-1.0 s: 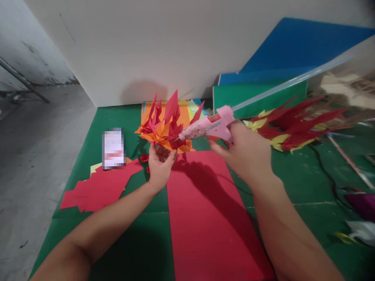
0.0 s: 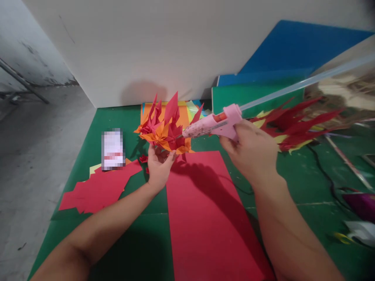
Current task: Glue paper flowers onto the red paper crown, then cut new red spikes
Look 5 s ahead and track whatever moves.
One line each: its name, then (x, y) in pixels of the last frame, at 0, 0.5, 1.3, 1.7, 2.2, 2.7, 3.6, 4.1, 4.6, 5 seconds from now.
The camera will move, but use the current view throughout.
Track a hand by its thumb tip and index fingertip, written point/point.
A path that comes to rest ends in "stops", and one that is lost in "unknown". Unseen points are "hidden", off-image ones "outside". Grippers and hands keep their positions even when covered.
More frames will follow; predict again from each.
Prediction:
red paper crown with orange flowers: (166, 130) (167, 131) (166, 131) (163, 131) (163, 130) (162, 128) (139, 113) (143, 113) (164, 130) (173, 134)
pink hot glue gun: (219, 124) (214, 127) (228, 119) (221, 125) (209, 145) (216, 148) stops
small red paper flower: (147, 170) (147, 170) hidden hidden hidden hidden (151, 172) (171, 176) (194, 180) (206, 146)
small red paper flower: (143, 159) (143, 159) (143, 159) (143, 159) (143, 159) (143, 159) (143, 159) (161, 167) (181, 176) (181, 171)
left hand: (177, 150)/(160, 136) (177, 149)/(161, 137) (174, 149)/(160, 138) (173, 149)/(160, 140) (171, 148)/(161, 144) (169, 146)/(160, 141) (147, 130)/(134, 125) (154, 129)/(141, 126) (179, 148)/(169, 144) (184, 155)/(177, 152)
right hand: (223, 133)/(222, 128) (214, 134)/(219, 128) (214, 133)/(227, 130) (216, 133)/(225, 140) (209, 149)/(219, 152) (182, 170)/(168, 172) (155, 171)/(147, 166) (149, 176)/(145, 170) (196, 184)/(182, 179) (198, 152)/(206, 148)

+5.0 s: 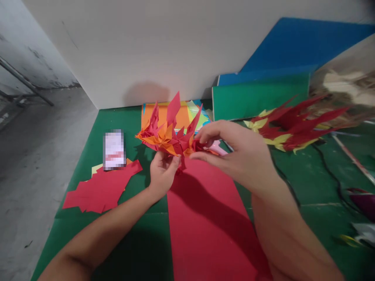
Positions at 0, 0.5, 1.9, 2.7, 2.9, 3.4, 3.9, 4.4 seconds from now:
small red paper flower: (198, 146) (179, 147) (177, 147) stops
left hand: (181, 155)/(175, 152) (177, 158)/(174, 153) (176, 157)/(174, 155) (178, 160)/(175, 154) (180, 161)/(176, 153) (180, 157)/(178, 157) (178, 158)/(177, 158) (178, 158)/(177, 160)
right hand: (193, 152)/(201, 148) (182, 151)/(182, 151) (183, 152)/(179, 154) (181, 154)/(178, 156) (182, 154)/(179, 157) stops

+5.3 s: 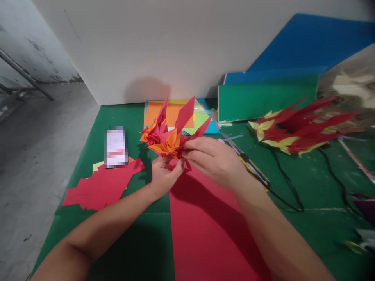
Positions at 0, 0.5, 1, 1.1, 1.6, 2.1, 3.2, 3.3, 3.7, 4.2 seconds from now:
red paper crown with orange flowers: (175, 137) (171, 135) (168, 132) (169, 133) (168, 133) (176, 132) (176, 131) (175, 131) (174, 132) (180, 135)
pink hot glue gun: (220, 142) (220, 142) (220, 142) (220, 142) (220, 142) (220, 142) (217, 147) (216, 146) (246, 132) (239, 138)
small red paper flower: (182, 148) (178, 146) (172, 142) (174, 143) (172, 143) hidden hidden hidden hidden hidden
left hand: (182, 158)/(182, 155) (179, 153)/(174, 151) (169, 149)/(166, 143) (169, 149)/(167, 145) (165, 149)/(165, 145) (187, 169)/(176, 150) (174, 147)/(170, 146) (173, 147)/(170, 146) (172, 146)/(168, 148) (185, 153)/(185, 154)
right hand: (188, 156)/(182, 160) (191, 151)/(182, 152) (214, 149)/(218, 147) (217, 150)/(218, 148) (205, 141)/(193, 133) (200, 135)/(200, 138) (218, 153)/(220, 150) (221, 152)/(220, 151) (249, 139)/(247, 144) (224, 148)/(238, 148)

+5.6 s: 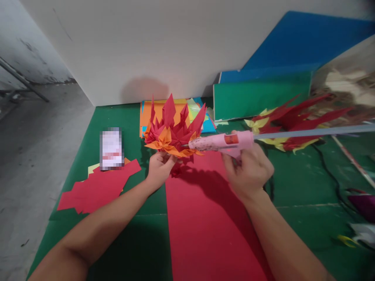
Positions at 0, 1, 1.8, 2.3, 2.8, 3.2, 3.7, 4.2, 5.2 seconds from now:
red paper crown with orange flowers: (174, 136) (173, 135) (169, 132) (158, 133) (160, 132) stops
pink hot glue gun: (229, 143) (235, 141) (252, 127) (253, 127) (236, 134) (241, 139) stops
small red paper flower: (175, 172) (175, 172) (175, 172) (175, 172) (175, 172) (177, 175) (192, 149) (177, 149) (176, 150)
left hand: (182, 152)/(178, 156) (179, 153)/(168, 156) (172, 150)/(166, 154) (171, 151)/(167, 155) (170, 149)/(168, 152) (171, 149)/(173, 154) (173, 150)/(172, 152) (172, 153)/(171, 149) (179, 153)/(173, 150)
right hand: (223, 150)/(223, 144) (224, 150)/(226, 145) (239, 142)/(245, 136) (252, 141)/(261, 136) (222, 147)/(221, 146) (176, 177)/(172, 171) (195, 155)/(195, 157) (185, 151)/(178, 155) (181, 153)/(179, 154)

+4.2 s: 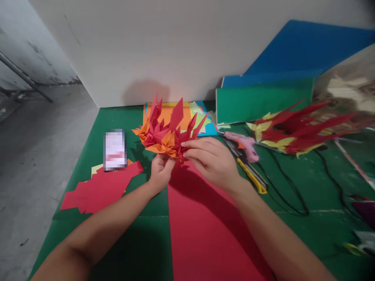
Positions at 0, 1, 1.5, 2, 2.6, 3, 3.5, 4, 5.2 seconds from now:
left hand: (177, 155)/(175, 152) (183, 155)/(178, 153) (185, 157)/(179, 155) (185, 158)/(180, 156) (186, 159)/(181, 156) (186, 160)/(180, 155) (186, 156)/(179, 154) (184, 154)/(178, 153) (185, 159)/(180, 155)
right hand: (190, 154)/(182, 158) (186, 156)/(184, 157) (191, 159)/(183, 164) (191, 157)/(184, 163) (193, 157)/(184, 165) (191, 157)/(185, 164) (205, 152)/(198, 151) (247, 157)/(254, 154) (187, 161)/(186, 155)

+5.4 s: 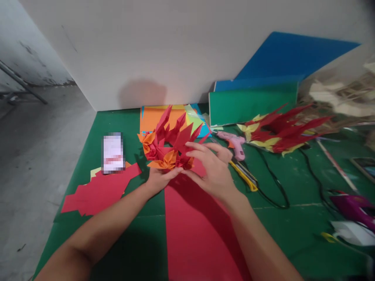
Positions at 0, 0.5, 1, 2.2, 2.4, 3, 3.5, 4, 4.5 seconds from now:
red paper crown with orange flowers: (171, 144) (175, 148) (176, 149) (176, 149) (177, 150) (175, 149) stops
right hand: (183, 166)/(185, 155) (187, 170)/(184, 159) (188, 168)/(182, 158) (189, 169)/(182, 157) (189, 170)/(181, 159) (188, 169)/(186, 167) stops

